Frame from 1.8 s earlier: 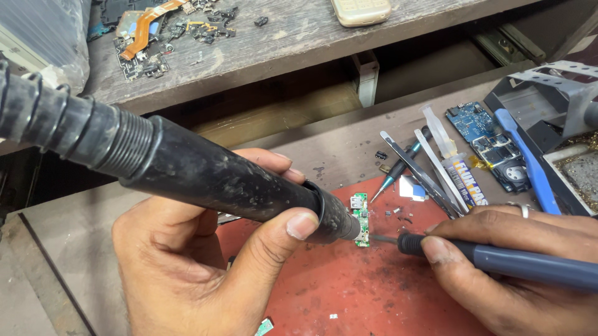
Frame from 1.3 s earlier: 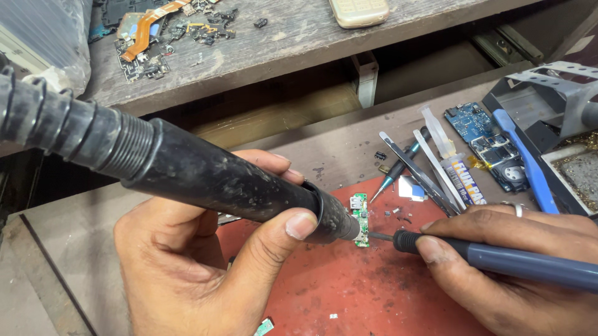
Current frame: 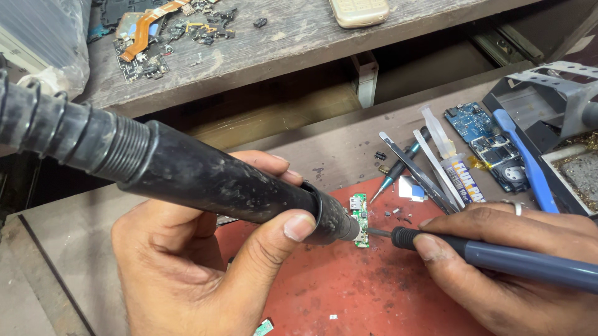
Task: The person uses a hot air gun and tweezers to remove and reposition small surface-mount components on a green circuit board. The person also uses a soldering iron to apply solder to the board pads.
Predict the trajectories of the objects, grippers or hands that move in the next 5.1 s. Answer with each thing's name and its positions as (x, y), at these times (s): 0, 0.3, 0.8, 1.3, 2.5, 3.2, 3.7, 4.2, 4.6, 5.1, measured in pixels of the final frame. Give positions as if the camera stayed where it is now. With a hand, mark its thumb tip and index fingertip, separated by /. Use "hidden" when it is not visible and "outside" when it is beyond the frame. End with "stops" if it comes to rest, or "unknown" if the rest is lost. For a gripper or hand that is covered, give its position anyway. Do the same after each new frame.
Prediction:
blue-handled soldering iron: (483, 256) (481, 253) (481, 252) (482, 231) (482, 234) (481, 235) (483, 235) (483, 235) (494, 235) (571, 178)
right hand: (420, 236)/(422, 221) (420, 235)/(421, 220) (419, 234)/(422, 220) (425, 225)/(428, 217) (426, 223)/(426, 215) (425, 223)/(426, 216) (427, 224)/(427, 215) (426, 224)/(429, 216) (437, 221)/(439, 211) unknown

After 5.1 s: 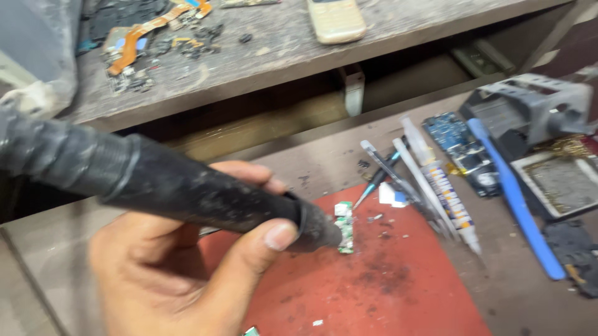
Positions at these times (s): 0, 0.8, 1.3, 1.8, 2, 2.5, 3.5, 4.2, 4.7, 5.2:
black hot air gun: (182, 189) (171, 195) (174, 191) (178, 192) (174, 195) (178, 188) (182, 183) (181, 184) (185, 182) (179, 185)
blue-handled soldering iron: (533, 185) outside outside outside outside outside hidden hidden hidden hidden
black metal tweezers: (400, 185) (400, 185) (400, 185) (400, 185) (400, 185) (396, 179) (432, 191) (449, 192) (435, 201) (431, 211)
left hand: (280, 230)/(259, 186) (265, 216)/(251, 191) (268, 216)/(251, 196) (277, 219)/(255, 188) (274, 220)/(255, 186) (280, 223)/(258, 182) (279, 223)/(264, 190) (281, 223)/(262, 191) (281, 221)/(266, 191) (279, 222)/(261, 190)

